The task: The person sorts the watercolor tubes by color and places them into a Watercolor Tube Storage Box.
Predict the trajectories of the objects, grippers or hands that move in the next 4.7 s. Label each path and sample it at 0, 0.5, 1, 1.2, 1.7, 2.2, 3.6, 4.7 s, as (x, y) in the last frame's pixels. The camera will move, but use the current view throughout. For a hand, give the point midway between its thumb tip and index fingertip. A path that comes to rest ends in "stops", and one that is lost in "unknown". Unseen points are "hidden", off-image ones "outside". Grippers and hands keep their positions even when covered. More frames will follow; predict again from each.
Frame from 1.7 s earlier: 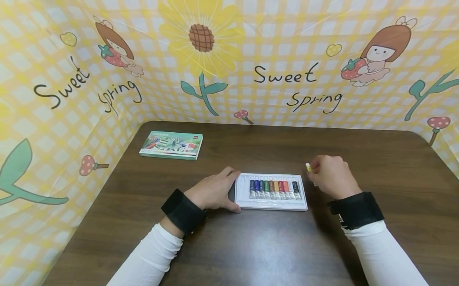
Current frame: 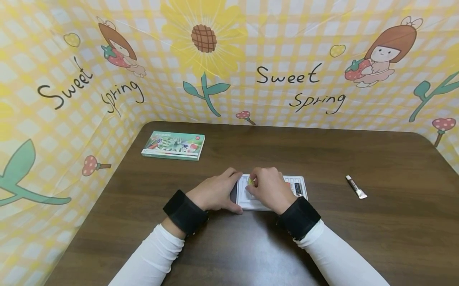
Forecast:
right hand: (242, 183) (243, 182) (242, 187) (242, 188) (242, 188) (243, 185) (343, 179) (343, 178)

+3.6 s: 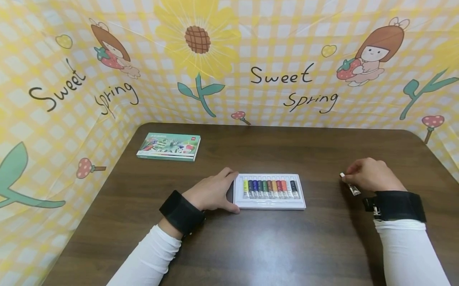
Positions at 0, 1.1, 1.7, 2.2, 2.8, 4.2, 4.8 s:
brown paint tube: (350, 184) (348, 179) (348, 180) (346, 180) (346, 179) (296, 177) (260, 179)
right hand: (337, 176) (337, 176) (341, 174) (336, 177) (336, 177) (287, 177) (250, 179)

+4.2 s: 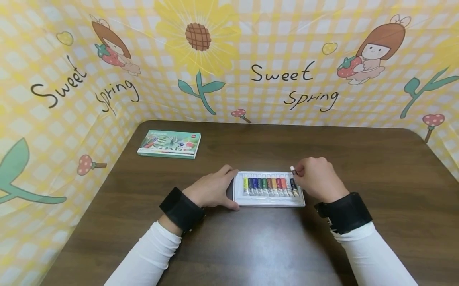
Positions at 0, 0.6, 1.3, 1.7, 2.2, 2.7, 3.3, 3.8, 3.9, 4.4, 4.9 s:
brown paint tube: (296, 175) (262, 177) (242, 181) (242, 184) (241, 184) (242, 184) (245, 178) stops
left hand: (233, 187) (233, 188) (233, 188) (233, 188) (233, 188) (233, 187) (233, 187) (233, 188) (233, 188) (231, 187) (189, 153)
right hand: (287, 175) (250, 176) (234, 180) (234, 181) (233, 184) (233, 183) (274, 181) (288, 189) stops

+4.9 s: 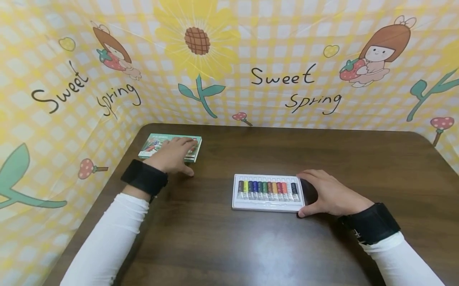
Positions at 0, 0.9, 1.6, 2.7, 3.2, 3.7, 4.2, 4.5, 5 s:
green illustrated box sleeve: (170, 148) (169, 153) (163, 161) (184, 177) (191, 181) (199, 185) (204, 187) (205, 189) (206, 189)
left hand: (190, 156) (169, 153) (157, 161) (178, 176) (185, 181) (192, 185) (197, 187) (199, 188) (201, 188)

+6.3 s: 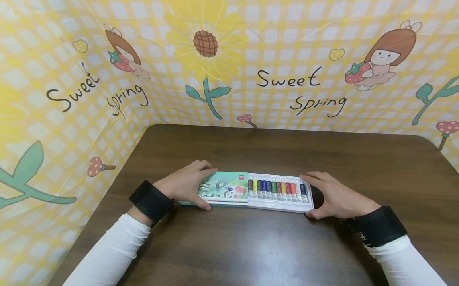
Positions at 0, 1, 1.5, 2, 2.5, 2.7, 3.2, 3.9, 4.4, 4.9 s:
white tray of paint tubes: (277, 193) (277, 194) (277, 194) (282, 194) (287, 194) (287, 193) (290, 194) (297, 194) stops
green illustrated box sleeve: (214, 188) (234, 191) (245, 192) (248, 191) (247, 191) (247, 191) (250, 191) (256, 192) stops
left hand: (208, 188) (227, 190) (237, 191) (229, 188) (212, 188) (212, 188) (215, 188) stops

